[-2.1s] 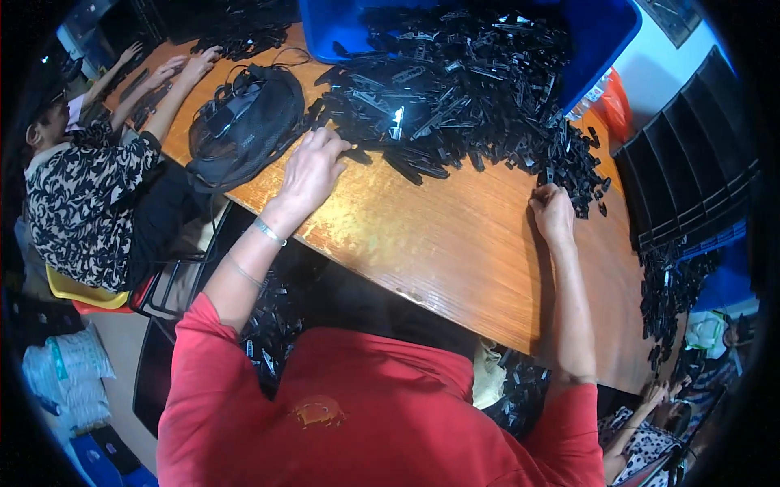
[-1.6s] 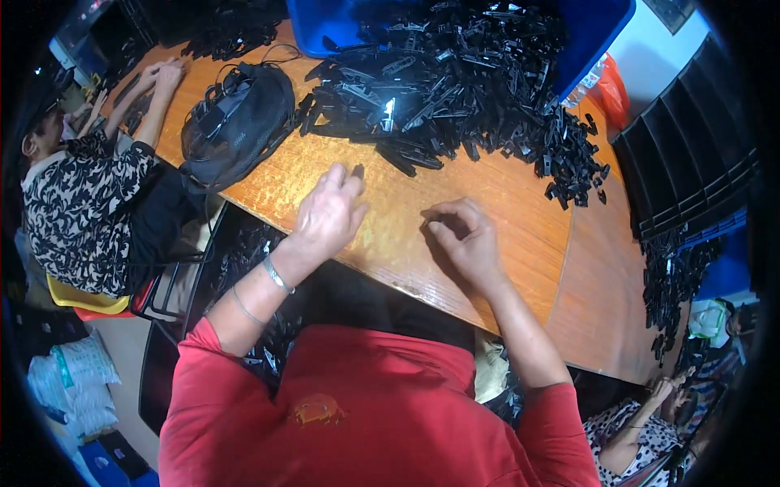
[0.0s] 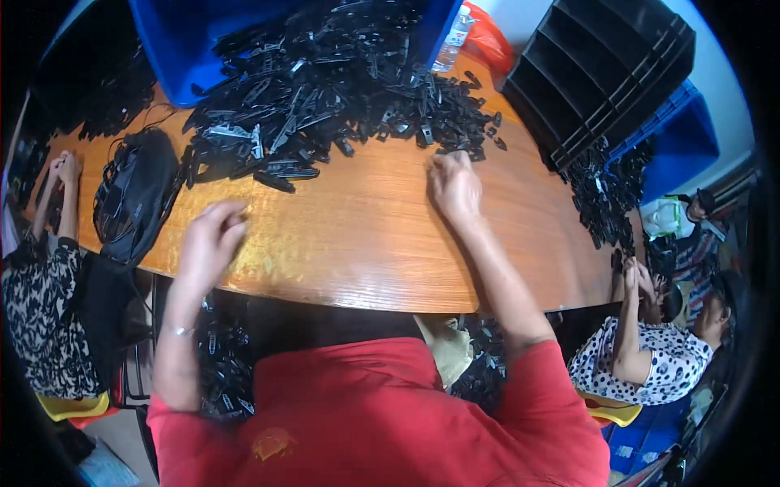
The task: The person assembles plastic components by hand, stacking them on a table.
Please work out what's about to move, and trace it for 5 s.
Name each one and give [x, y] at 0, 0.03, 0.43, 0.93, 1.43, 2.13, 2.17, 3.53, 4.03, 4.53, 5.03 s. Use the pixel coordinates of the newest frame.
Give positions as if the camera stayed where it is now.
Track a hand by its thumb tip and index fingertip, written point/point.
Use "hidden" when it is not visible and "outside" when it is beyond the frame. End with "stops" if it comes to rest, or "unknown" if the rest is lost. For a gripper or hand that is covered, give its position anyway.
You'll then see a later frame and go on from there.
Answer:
long black plastic clip piece: [274, 183] [274, 183] [280, 188] [289, 209] [305, 231] [295, 235] [295, 235] hidden hidden hidden hidden
long black plastic clip piece: [296, 173] [296, 173] [296, 173] [319, 179] [322, 198] [322, 198] [322, 198] [325, 226] [313, 231] [309, 230] hidden
small black plastic clip part: hidden hidden hidden [395, 197] [409, 189] [318, 228] [319, 228] hidden hidden hidden hidden
small black plastic clip part: hidden hidden hidden [389, 194] [397, 190] [395, 194] [395, 194] [369, 230] [332, 220] [318, 227] hidden
left hand: [231, 235]/[230, 215] [251, 221]/[251, 200] [294, 195]/[279, 187] [279, 225]/[277, 210] [292, 239]/[291, 225] [292, 243]/[288, 233] [292, 243]/[288, 233] [317, 235]/[317, 217] [306, 239]/[300, 228] [304, 241]/[298, 233] [278, 230]/[287, 211]
right hand: [426, 176]/[424, 167] [436, 173]/[434, 163] [421, 182]/[422, 171] [404, 202]/[402, 191] [410, 195]/[409, 182] [331, 234]/[325, 220] [332, 234]/[326, 220] [371, 237]/[376, 225] [340, 231]/[340, 213] [326, 239]/[325, 228] [436, 156]/[443, 146]

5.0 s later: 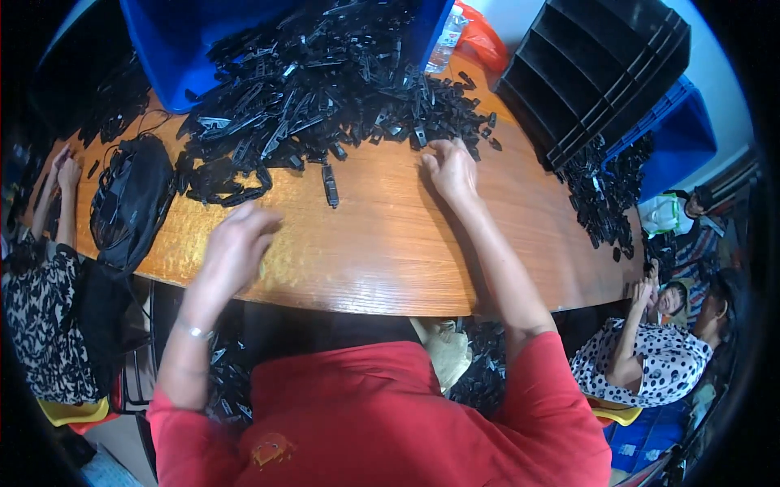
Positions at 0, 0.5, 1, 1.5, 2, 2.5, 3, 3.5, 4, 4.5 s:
long black plastic clip piece: [329, 185] [336, 201] [329, 225] [314, 231] [316, 232] [306, 233] [305, 239] [240, 235] stops
small black plastic clip part: hidden hidden [428, 140] [351, 220] [335, 255] [329, 226] [315, 237] hidden hidden hidden
handful of black plastic parts: hidden hidden hidden hidden hidden hidden hidden [432, 92] [410, 95] [358, 110]
left hand: [267, 238]/[275, 219] [332, 219]/[324, 215] [319, 238]/[312, 235] [315, 239]/[312, 231] [320, 254]/[322, 248] [302, 242]/[296, 232] [295, 247]/[290, 240] [235, 248]/[228, 250] stops
right hand: [425, 157]/[432, 147] [414, 137]/[426, 135] [425, 138]/[430, 134] [363, 218]/[361, 212] [332, 264]/[333, 251] [336, 235]/[337, 220] [320, 244]/[321, 234] [425, 92]/[433, 87] [396, 89]/[413, 80] [346, 114]/[363, 95]

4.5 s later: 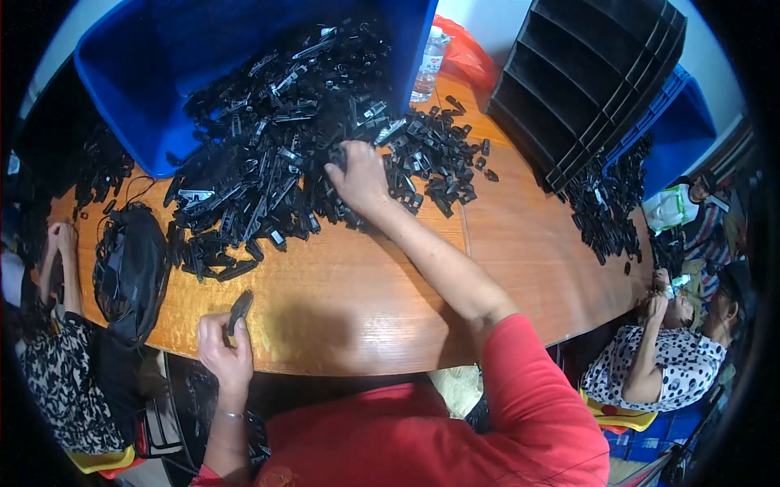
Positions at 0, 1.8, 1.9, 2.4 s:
handful of black plastic parts: [341, 158] [369, 273] stops
right hand: [329, 167]/[344, 144] [387, 133]/[386, 114] [389, 132]/[389, 115] [403, 151]/[403, 142]

